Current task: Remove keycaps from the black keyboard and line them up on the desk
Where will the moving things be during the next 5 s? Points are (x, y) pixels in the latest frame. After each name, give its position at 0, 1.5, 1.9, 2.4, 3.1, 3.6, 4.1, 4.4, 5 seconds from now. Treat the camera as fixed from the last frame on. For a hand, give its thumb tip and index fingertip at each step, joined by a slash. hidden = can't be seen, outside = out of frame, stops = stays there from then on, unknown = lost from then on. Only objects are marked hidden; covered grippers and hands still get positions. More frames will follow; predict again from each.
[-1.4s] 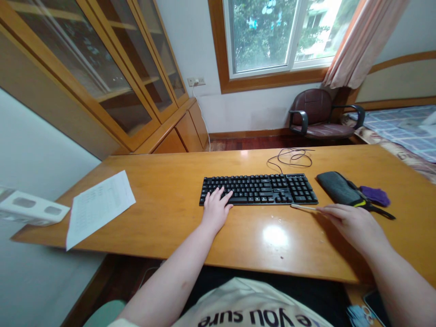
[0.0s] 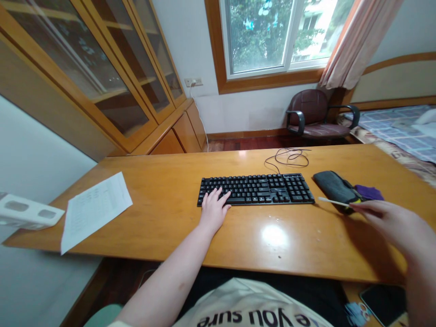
pale toothbrush: (347, 205) (315, 201) (325, 200) (315, 200) (299, 200) (309, 201) (356, 194) (392, 185) (388, 196)
right hand: (358, 208)/(352, 206) (319, 206)/(312, 205) (330, 207)/(324, 203) (319, 206)/(314, 201) (299, 204)/(297, 198) (312, 207)/(310, 202) (355, 200)/(353, 195) (389, 189)/(390, 189) (384, 195)/(385, 196)

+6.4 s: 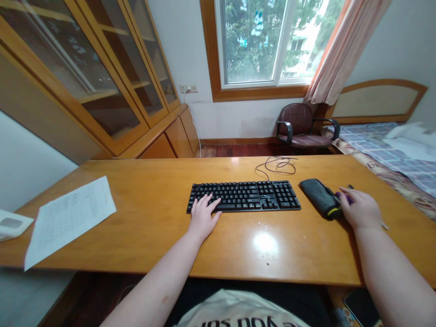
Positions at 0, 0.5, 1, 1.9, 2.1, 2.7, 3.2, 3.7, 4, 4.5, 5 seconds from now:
black keyboard: (244, 196) (244, 196) (244, 196) (245, 197) (246, 197) (255, 198) stops
black wire keycap puller: hidden hidden (338, 190) (309, 193) (298, 194) (265, 192) (250, 183) (220, 178) (216, 181) (213, 174) (210, 175)
right hand: (342, 193)/(342, 189) (327, 194)/(327, 190) (338, 192)/(339, 186) (311, 194)/(304, 192) (308, 190)/(292, 191) (269, 196)/(266, 196) (246, 183)/(247, 191) (217, 184)/(217, 179) (216, 184)/(213, 181) (211, 179)/(210, 175) (204, 182)/(208, 177)

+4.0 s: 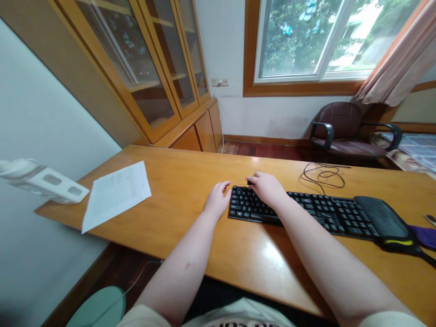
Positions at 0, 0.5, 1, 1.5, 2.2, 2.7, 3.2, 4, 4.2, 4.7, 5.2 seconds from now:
black wire keycap puller: (250, 182) (248, 174) (244, 174) (246, 176) (250, 178) (247, 176) (245, 176) (244, 177) stops
left hand: (229, 189)/(230, 182) (231, 189)/(230, 180) (229, 188)/(228, 181) (228, 188)/(228, 181) (230, 189)/(232, 184) (231, 190)/(232, 184) (232, 188)/(234, 184) (236, 190)/(238, 186) stops
right hand: (250, 185)/(246, 181) (245, 179)/(244, 174) (237, 181)/(241, 176) (239, 182)/(242, 178) (244, 180)/(246, 178) (242, 178)/(244, 175) (242, 176)/(242, 175) (240, 179)/(240, 176) (239, 181)/(238, 179) (241, 183)/(238, 180) (238, 183)/(236, 182)

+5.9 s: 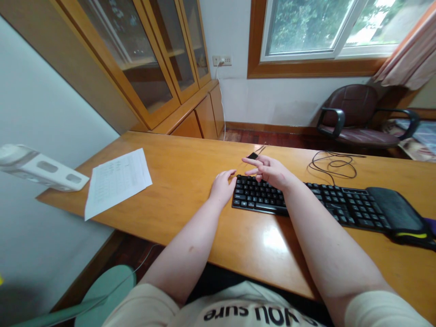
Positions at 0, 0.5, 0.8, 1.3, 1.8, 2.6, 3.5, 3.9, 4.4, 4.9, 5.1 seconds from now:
black wire keycap puller: (253, 157) (251, 164) (251, 164) (246, 163) (241, 168) (242, 166) (242, 163) (245, 163) (247, 162) (252, 158) (252, 157)
right hand: (255, 165)/(248, 161) (246, 166)/(249, 174) (245, 165)/(249, 173) (240, 166)/(244, 172) (237, 173)/(239, 174) (236, 171)/(239, 172) (237, 167)/(239, 167) (238, 166)/(240, 167) (242, 163)/(244, 166) (245, 161)/(247, 164) (244, 159)/(247, 162)

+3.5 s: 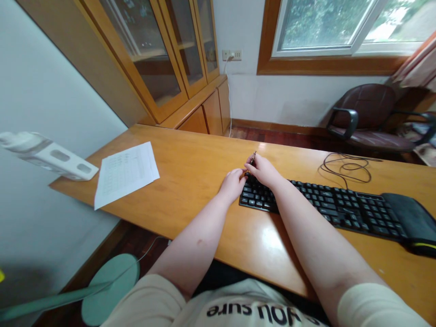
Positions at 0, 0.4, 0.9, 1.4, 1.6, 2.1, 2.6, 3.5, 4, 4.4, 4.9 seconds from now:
black wire keycap puller: (251, 161) (254, 161) (256, 160) (263, 157) (262, 156) (259, 158) (257, 159) (253, 167) (251, 169) (256, 165) (258, 164)
black keycap: hidden hidden (247, 172) (249, 170) (247, 169) (244, 170) (242, 170) (240, 170) stops
left hand: (246, 177)/(249, 172) (246, 176)/(252, 170) (246, 176)/(250, 169) (244, 174)/(247, 167) (246, 174)/(247, 165) (246, 174)/(246, 168) (248, 174)/(245, 167) (244, 172)/(241, 168) (242, 171)/(239, 167) (243, 171)/(243, 166) (245, 172)/(244, 168)
right hand: (246, 165)/(247, 165) (248, 164)/(249, 165) (251, 161)/(253, 164) (255, 159)/(256, 163) (254, 157)/(257, 160) (248, 158)/(252, 162) (247, 162)/(251, 163) (244, 168)/(241, 169) (243, 170)/(239, 170) (246, 165)/(243, 168) (245, 165)/(246, 169)

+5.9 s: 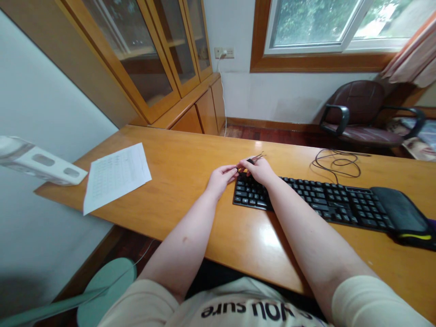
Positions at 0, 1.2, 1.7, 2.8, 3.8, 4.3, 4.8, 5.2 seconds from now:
black wire keycap puller: (251, 162) (251, 163) (256, 158) (303, 176) (313, 182) (331, 175) (346, 160) (357, 171)
black keycap: (235, 170) (235, 172) hidden (244, 222) (228, 156) (235, 159) (241, 153) (241, 148)
left hand: (238, 169)/(237, 166) (234, 170)/(235, 168) (251, 216)/(259, 202) (245, 227)/(247, 220) (236, 161)/(230, 156) (235, 163)/(236, 160) (241, 156)/(241, 153) (241, 151)/(241, 148)
right hand: (239, 162)/(238, 167) (238, 165)/(238, 170) (243, 157)/(243, 163) (292, 169)/(285, 175) (302, 175)/(294, 180) (321, 166)/(312, 171) (332, 162)/(336, 156) (344, 172)/(352, 175)

